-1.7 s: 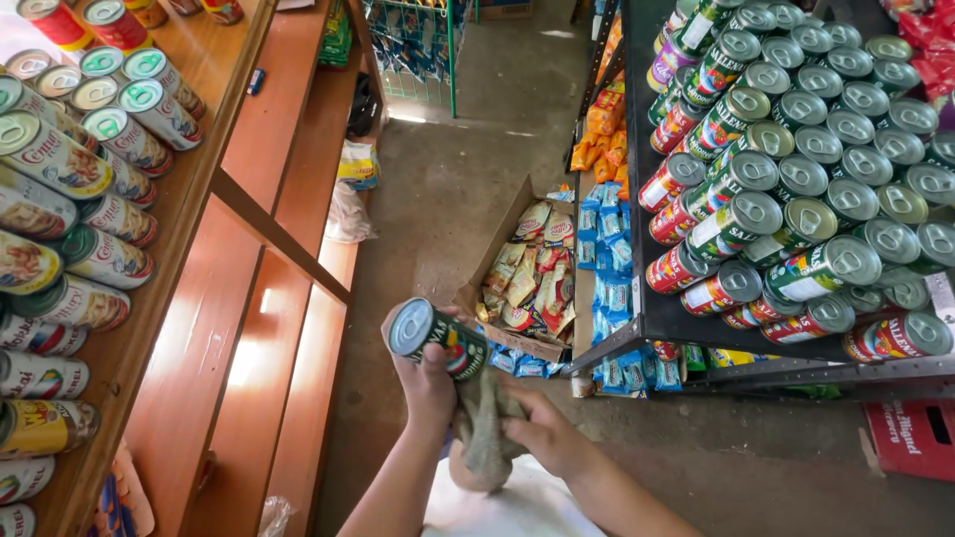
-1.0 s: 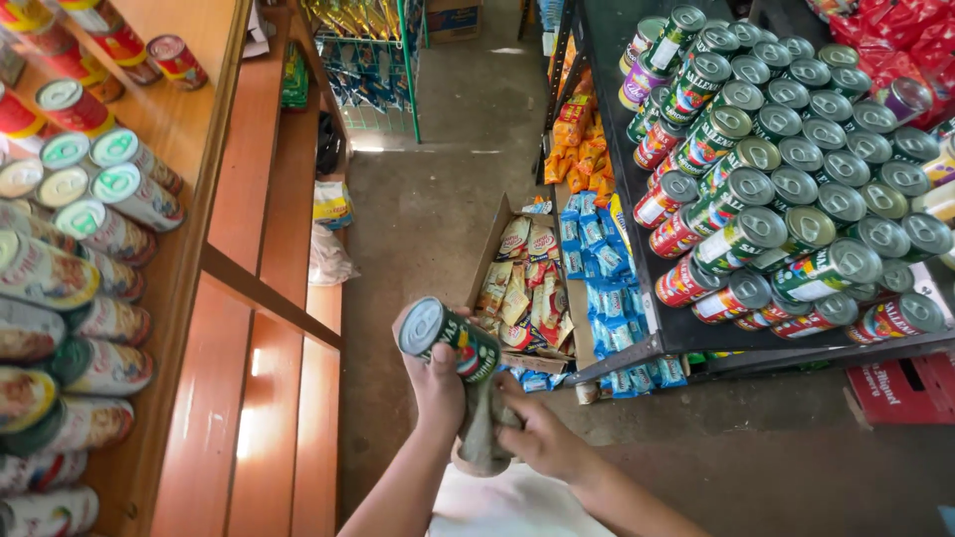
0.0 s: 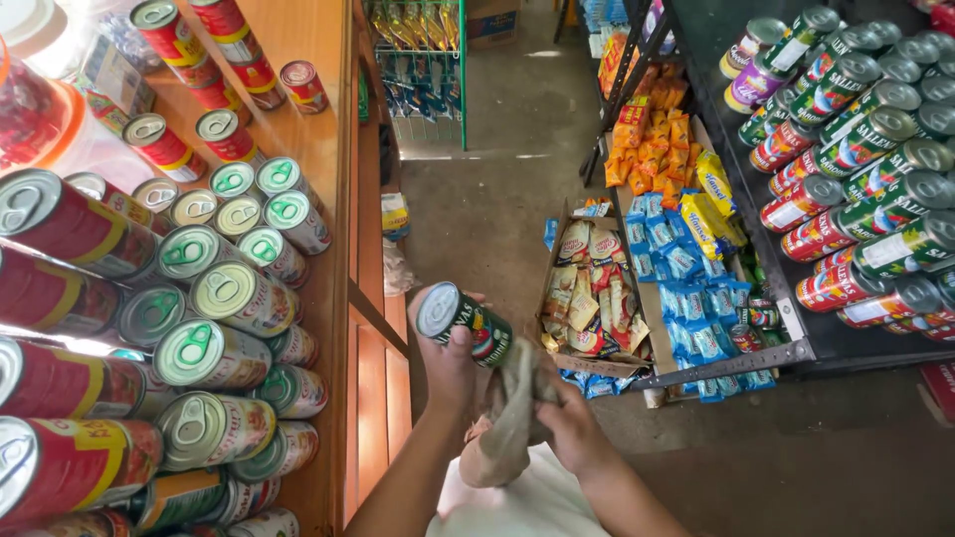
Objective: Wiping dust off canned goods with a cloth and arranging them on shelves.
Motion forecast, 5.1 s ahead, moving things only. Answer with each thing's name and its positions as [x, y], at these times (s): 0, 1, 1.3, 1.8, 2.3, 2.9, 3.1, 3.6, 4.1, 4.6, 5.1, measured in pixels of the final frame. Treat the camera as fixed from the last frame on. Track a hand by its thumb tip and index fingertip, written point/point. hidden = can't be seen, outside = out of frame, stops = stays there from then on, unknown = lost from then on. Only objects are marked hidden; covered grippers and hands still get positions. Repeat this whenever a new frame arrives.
green Sallenas sardine can: [464, 324] [548, 339] [599, 344] [686, 358] [678, 382] [636, 389] [612, 352] [539, 316] [538, 306] [534, 293] [544, 297]
grey-brown wiping cloth: [507, 413] [542, 427] [581, 433] [721, 377] [708, 392] [681, 398] [650, 372] [571, 346] [577, 326] [558, 323] [578, 336]
left hand: [468, 333]/[447, 290] [553, 352]/[532, 301] [614, 359]/[579, 301] [697, 368]/[703, 323] [693, 391]/[685, 340] [638, 408]/[647, 351] [615, 381]/[633, 326] [546, 335]/[553, 284] [544, 322]/[553, 274] [540, 313]/[549, 268] [552, 313]/[559, 267]
right hand: [535, 410]/[518, 363] [568, 436]/[547, 399] [608, 430]/[587, 382] [711, 400]/[715, 362] [705, 389]/[702, 363] [669, 394]/[658, 362] [641, 391]/[644, 364] [563, 312]/[567, 301] [569, 301]/[570, 279] [556, 312]/[553, 288] [574, 294]/[576, 271]

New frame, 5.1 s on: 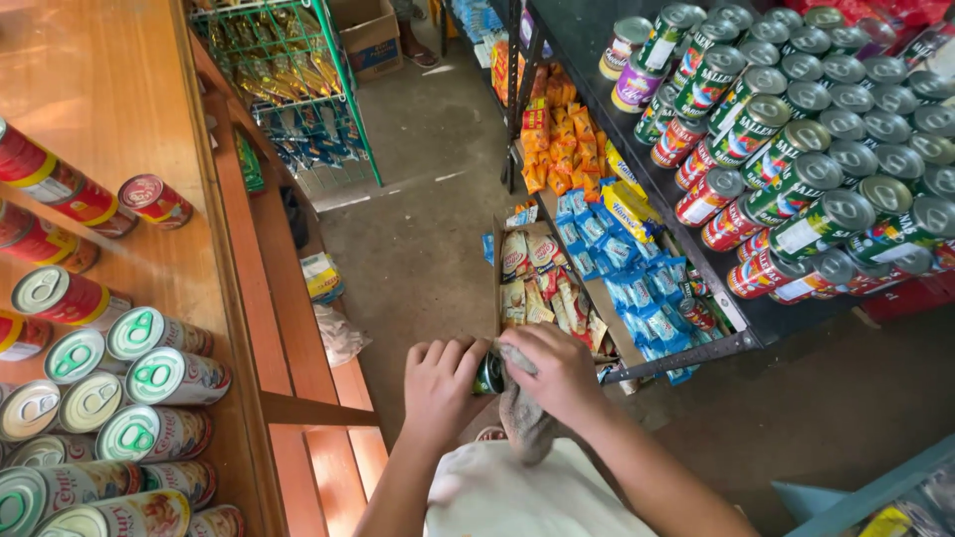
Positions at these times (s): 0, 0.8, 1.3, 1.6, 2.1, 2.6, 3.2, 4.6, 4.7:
green Sallenas sardine can: [480, 371] [490, 368] [492, 377] [488, 369] [498, 377] [487, 362] [495, 383] [523, 445] [532, 462]
grey-brown wiping cloth: [524, 410] [531, 399] [525, 406] [514, 409] [535, 417] [521, 393] [534, 417] [566, 466] [578, 468]
left hand: [493, 383]/[486, 337] [508, 388]/[503, 338] [500, 397]/[501, 341] [492, 391]/[495, 340] [508, 390]/[506, 341] [506, 381]/[496, 336] [511, 394]/[506, 348] [550, 445]/[525, 410] [558, 461]/[534, 423]
right hand: [509, 362]/[502, 342] [526, 396]/[519, 373] [516, 385]/[511, 360] [508, 401]/[503, 378] [525, 374]/[523, 347] [515, 388]/[506, 368] [523, 374]/[514, 353] [550, 454]/[547, 440] [556, 441]/[550, 426]

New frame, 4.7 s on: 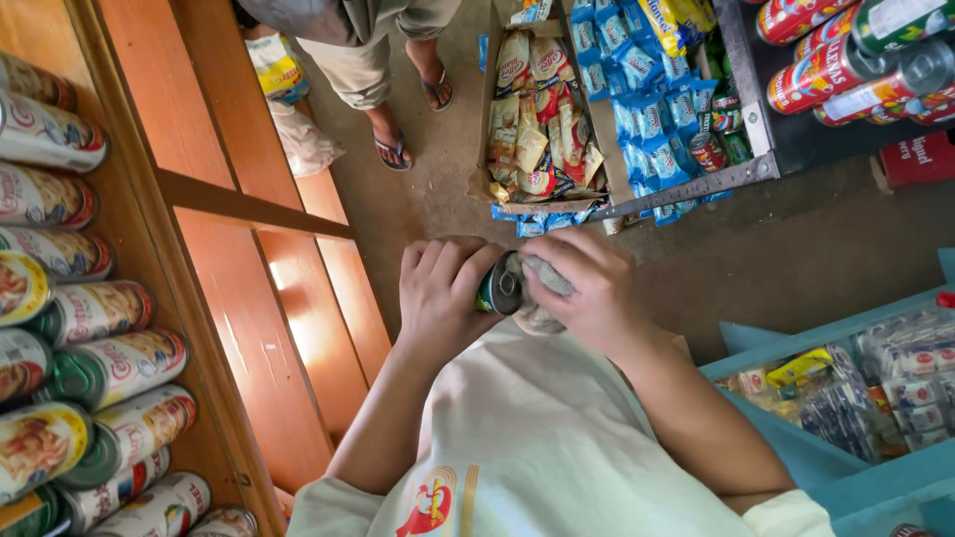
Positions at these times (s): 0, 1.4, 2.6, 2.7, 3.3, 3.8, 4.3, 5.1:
green Sallenas sardine can: [494, 283] [478, 269] [467, 259] [475, 269] [461, 255] [449, 260] [562, 220] [722, 273]
grey-brown wiping cloth: [543, 295] [522, 308] [503, 286] [514, 281] [495, 284] [487, 282] [594, 278] [772, 333]
left hand: [523, 286]/[503, 243] [507, 276]/[482, 229] [495, 268]/[475, 220] [497, 273]/[477, 224] [480, 268]/[462, 221] [467, 271]/[447, 217] [571, 250]/[584, 184] [716, 299]/[753, 240]
right hand: [525, 266]/[521, 249] [506, 287]/[502, 274] [493, 267]/[490, 251] [499, 247]/[496, 232] [483, 258]/[478, 243] [471, 259]/[463, 242] [585, 252]/[588, 228] [762, 320]/[777, 287]

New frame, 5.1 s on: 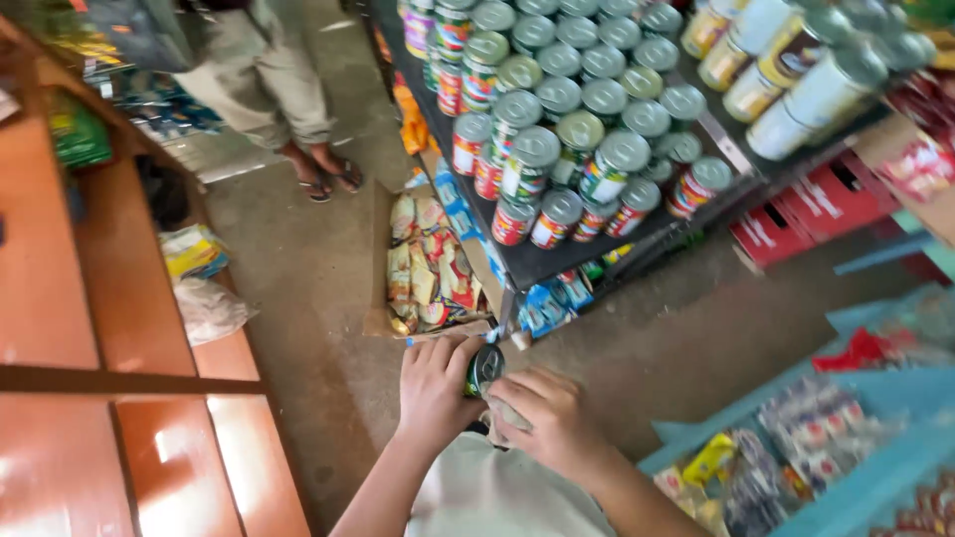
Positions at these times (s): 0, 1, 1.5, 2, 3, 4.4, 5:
green Sallenas sardine can: [477, 370] [380, 405] [414, 423] [411, 411] [424, 385] [443, 316] [474, 329]
grey-brown wiping cloth: [506, 419] [439, 412] [449, 436] [463, 414] [462, 427] [439, 428] [442, 409]
left hand: [488, 393]/[485, 338] [406, 415]/[379, 375] [429, 427]/[402, 388] [428, 418]/[407, 380] [454, 392]/[422, 354] [440, 311]/[445, 296] [486, 326]/[509, 321]
right hand: [504, 408]/[495, 378] [416, 426]/[401, 412] [427, 406]/[413, 394] [433, 430]/[421, 419] [447, 407]/[439, 397] [447, 372]/[450, 323] [490, 365]/[530, 334]

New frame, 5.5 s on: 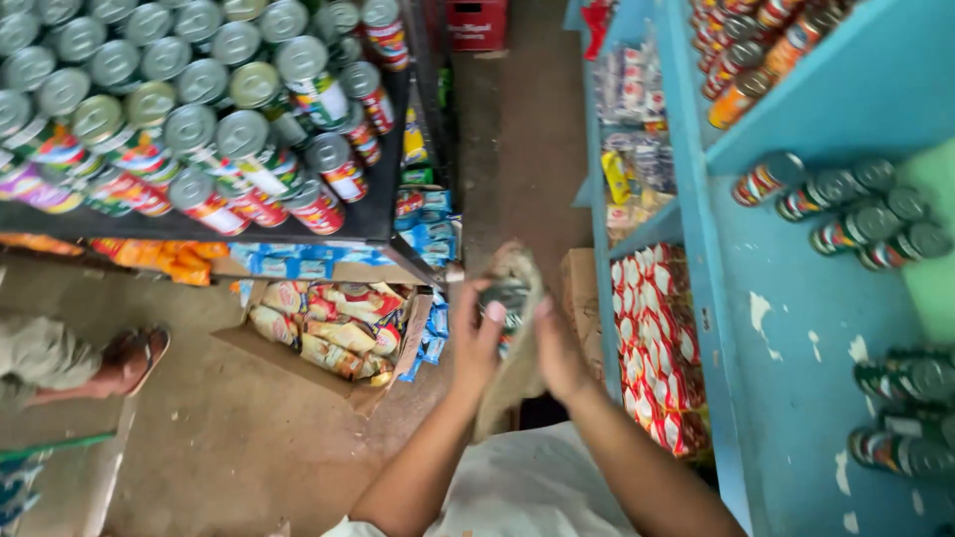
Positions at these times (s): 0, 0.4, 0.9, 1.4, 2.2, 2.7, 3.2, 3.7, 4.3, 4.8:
green Sallenas sardine can: [503, 310] [571, 296] [579, 244] [624, 197] [587, 178] [597, 175] outside outside outside outside
grey-brown wiping cloth: [512, 358] [581, 359] [593, 303] [641, 261] [616, 219] [642, 241] [671, 308] [690, 342] [660, 337] [658, 338]
left hand: [501, 306]/[503, 286] [583, 304]/[565, 268] [609, 254]/[602, 215] [638, 156]/[654, 168] [585, 130]/[609, 149] [604, 126]/[617, 142] outside outside outside outside
right hand: [533, 303]/[537, 268] [593, 314]/[623, 272] [602, 287]/[612, 258] [666, 229]/[672, 199] [611, 203]/[629, 199] [653, 198]/[665, 196] [666, 283]/[680, 277] [686, 314]/[701, 310] [655, 320]/[666, 313] [658, 316]/[669, 307]

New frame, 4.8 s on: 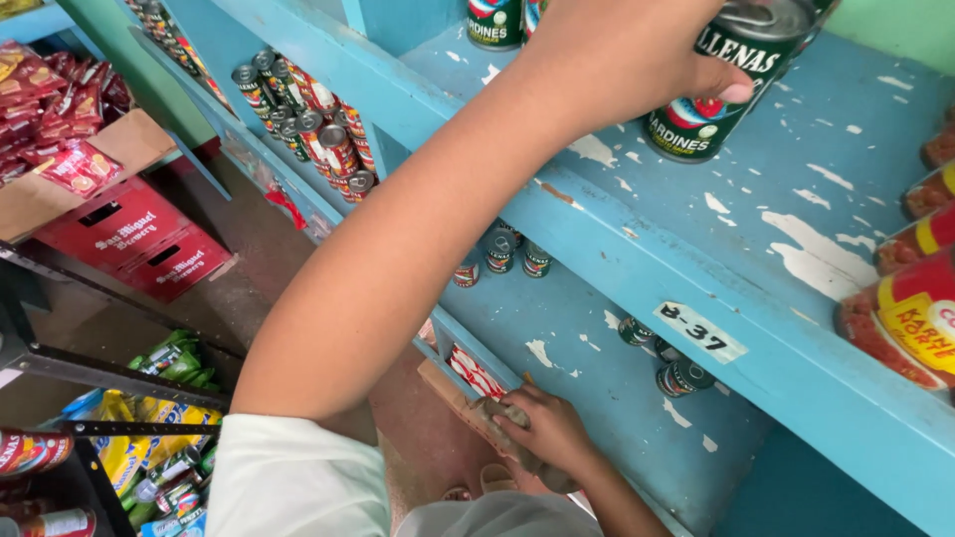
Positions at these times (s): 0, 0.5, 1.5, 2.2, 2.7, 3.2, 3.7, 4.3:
green Sallenas sardine can: [724, 82] [693, 85] [693, 85] hidden hidden hidden hidden hidden
grey-brown wiping cloth: [518, 437] [548, 335] [534, 318] [460, 447] [436, 458] [427, 476] [425, 489] [427, 494]
green Sallenas sardine can: [498, 251] [498, 251] [497, 254] [373, 468] [369, 488] [373, 489] [365, 515] [368, 523]
left hand: [741, 79]/[725, 9] [426, 303]/[414, 274] [406, 439]/[397, 426] [436, 477]/[379, 432] [424, 467]/[376, 448] [420, 485]/[372, 453] [414, 506]/[367, 484] [413, 507]/[367, 484]
right hand: [502, 420]/[505, 404] [515, 291]/[512, 247] [498, 271]/[514, 222] [463, 451]/[431, 407] [422, 438]/[403, 435] [427, 463]/[399, 451] [413, 483]/[397, 468] [414, 479]/[398, 467]

